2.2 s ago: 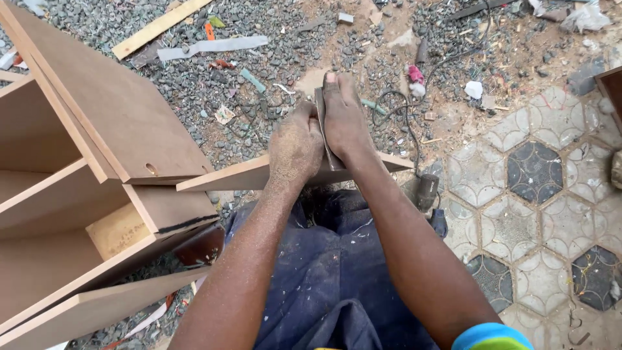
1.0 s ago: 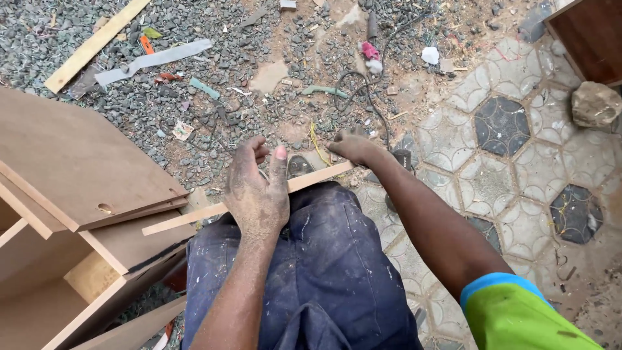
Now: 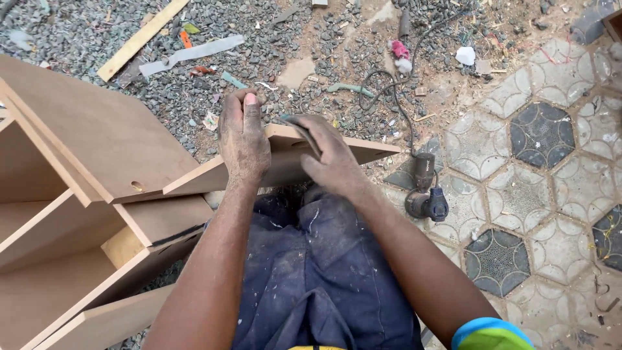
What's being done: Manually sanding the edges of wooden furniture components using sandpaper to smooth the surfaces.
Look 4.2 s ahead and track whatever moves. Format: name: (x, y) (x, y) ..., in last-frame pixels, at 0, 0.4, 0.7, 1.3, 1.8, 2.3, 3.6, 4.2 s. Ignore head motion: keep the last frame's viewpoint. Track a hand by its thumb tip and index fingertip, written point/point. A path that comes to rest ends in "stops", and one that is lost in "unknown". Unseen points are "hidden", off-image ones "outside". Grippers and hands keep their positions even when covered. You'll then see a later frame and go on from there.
light brown MDF panel: (284, 163) (268, 190) (262, 201) (311, 155) (342, 149) (268, 165) (270, 199) (263, 196)
dark sandpaper with teal backing: (303, 134) (346, 140) (338, 146) (306, 128) (373, 115) (333, 122) (301, 185) (267, 182)
left hand: (250, 97)/(256, 98) (329, 118)/(326, 113) (329, 153)/(314, 134) (297, 162)/(291, 152) (295, 174)/(289, 166) (275, 157)/(259, 149) (291, 205)/(276, 195) (291, 205)/(279, 196)
right hand: (311, 159)/(300, 118) (334, 157)/(340, 119) (329, 160)/(334, 129) (311, 158)/(287, 142) (342, 141)/(342, 133) (332, 145)/(325, 129) (288, 158)/(285, 143) (260, 137)/(264, 139)

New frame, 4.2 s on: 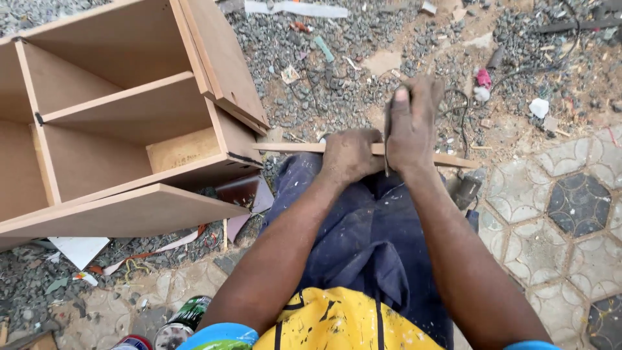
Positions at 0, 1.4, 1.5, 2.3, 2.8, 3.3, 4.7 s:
light brown MDF panel: (364, 151) (380, 157) (377, 158) (380, 158) (377, 160) (379, 160) (381, 163)
dark sandpaper with teal backing: (388, 136) (424, 134) (410, 117) (408, 143) (425, 140) (438, 150) (431, 158)
right hand: (410, 92)/(403, 97) (423, 100)/(422, 102) (424, 93)/(425, 93) (429, 95)/(415, 102) (438, 109)/(431, 118) (439, 123)/(436, 124) (441, 131)/(440, 123)

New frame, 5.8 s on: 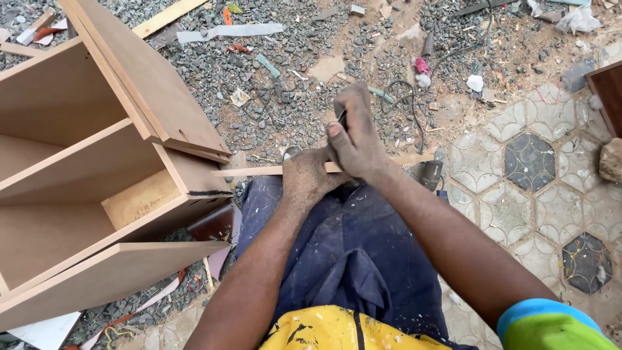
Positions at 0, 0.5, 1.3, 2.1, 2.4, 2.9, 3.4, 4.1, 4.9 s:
light brown MDF panel: (328, 167) (336, 169) (344, 140) (329, 164) (331, 167) (334, 165) (329, 168) (342, 166) (332, 140)
dark sandpaper with teal backing: (337, 136) (342, 154) (382, 117) (374, 151) (329, 155) (351, 133) (327, 143) (387, 137) (347, 131)
left hand: (344, 173)/(328, 165) (341, 174)/(330, 166) (357, 128)/(342, 129) (344, 174)/(331, 163) (344, 175)/(332, 164) (347, 170)/(333, 156) (344, 175)/(322, 166) (350, 173)/(342, 159) (330, 124)/(321, 137)
right hand: (333, 122)/(337, 115) (313, 124)/(311, 112) (392, 89)/(392, 77) (333, 130)/(336, 121) (302, 121)/(297, 103) (349, 97)/(347, 89) (311, 118)/(310, 106) (386, 105)/(384, 107) (362, 110)/(360, 94)

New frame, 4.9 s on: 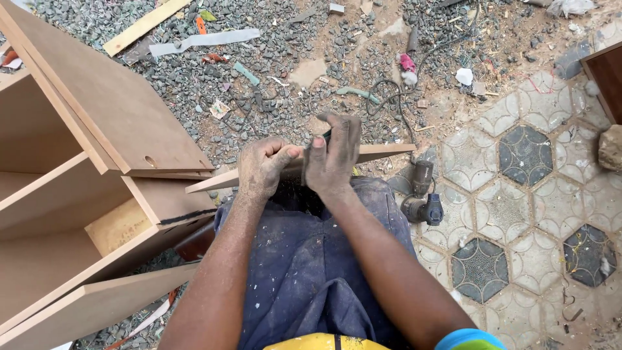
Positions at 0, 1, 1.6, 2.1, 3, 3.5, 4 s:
light brown MDF panel: (299, 163) (298, 188) (304, 190) (286, 163) (298, 182) (316, 176) (323, 175)
dark sandpaper with teal backing: (311, 156) (311, 161) (362, 157) (352, 136) (380, 150) (355, 170) (389, 186)
left hand: (295, 147)/(288, 160) (300, 192)/(283, 159) (296, 177)/(301, 180) (262, 136)/(266, 143) (332, 181)/(323, 184) (341, 146)/(334, 159) (347, 134)/(340, 156)
right hand: (323, 134)/(324, 114) (315, 154)/(324, 144) (359, 124)/(360, 122) (350, 121)/(352, 109) (375, 140)/(381, 147) (347, 198)/(359, 161) (393, 196)/(392, 178)

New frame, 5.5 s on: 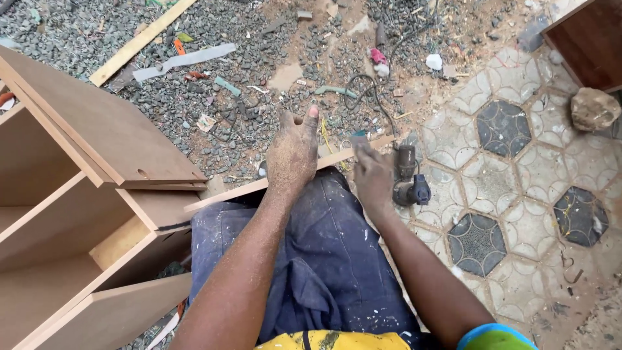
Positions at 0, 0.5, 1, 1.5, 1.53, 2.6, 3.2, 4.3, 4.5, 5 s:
light brown MDF panel: (296, 170) (301, 174) (299, 155) (305, 160) (306, 161) (303, 168) (301, 166) (298, 166) (295, 171) (303, 171)
dark sandpaper with teal backing: (361, 148) (330, 163) (337, 132) (361, 148) (350, 151) (324, 168) (330, 152) (320, 166) (337, 155) (355, 154)
left hand: (315, 105)/(304, 126) (324, 105)/(294, 98) (300, 102)/(295, 92) (312, 87)/(303, 105) (315, 86)/(306, 105) (323, 101)/(306, 113) (324, 98)/(307, 112) (309, 145)/(308, 150) (306, 158)/(306, 156) (300, 153)/(300, 160)
right hand: (354, 163)/(346, 151) (347, 171)/(319, 153) (315, 168)/(340, 126) (360, 169)/(358, 134) (350, 174)/(347, 135) (337, 174)/(325, 146) (346, 174)/(343, 140) (338, 183)/(333, 156) (346, 174)/(343, 150) (350, 173)/(347, 158)

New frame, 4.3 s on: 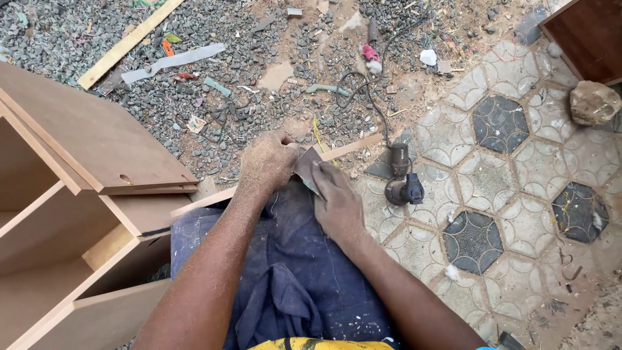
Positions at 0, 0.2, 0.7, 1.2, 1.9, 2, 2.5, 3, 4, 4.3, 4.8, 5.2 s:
light brown MDF panel: (287, 171) (283, 177) (291, 176) (295, 172) (300, 174) (298, 177) (303, 173) (308, 170) (289, 175) (287, 172) (301, 161) (297, 168)
dark sandpaper with teal backing: (310, 170) (328, 158) (346, 156) (312, 173) (329, 149) (296, 160) (359, 138) (344, 160) (357, 159) (360, 153) stops
left hand: (296, 150)/(296, 154) (294, 163)/(295, 161) (287, 159)/(288, 165) (287, 148)/(291, 150) (290, 125)/(287, 121) (292, 124)/(290, 125) (301, 120)/(292, 132) (319, 177)/(298, 175) (301, 173)/(300, 184) (316, 169)/(302, 175) (331, 120)/(299, 115) (332, 129)/(306, 144)
right hand: (328, 186)/(323, 159) (338, 177)/(334, 153) (342, 175)/(339, 160) (329, 183)/(323, 169) (343, 164)/(333, 139) (323, 176)/(318, 141) (339, 172)/(361, 133) (336, 175)/(347, 150) (349, 165)/(345, 159) (356, 160)/(357, 145) (357, 165)/(340, 150) (356, 169)/(363, 136)

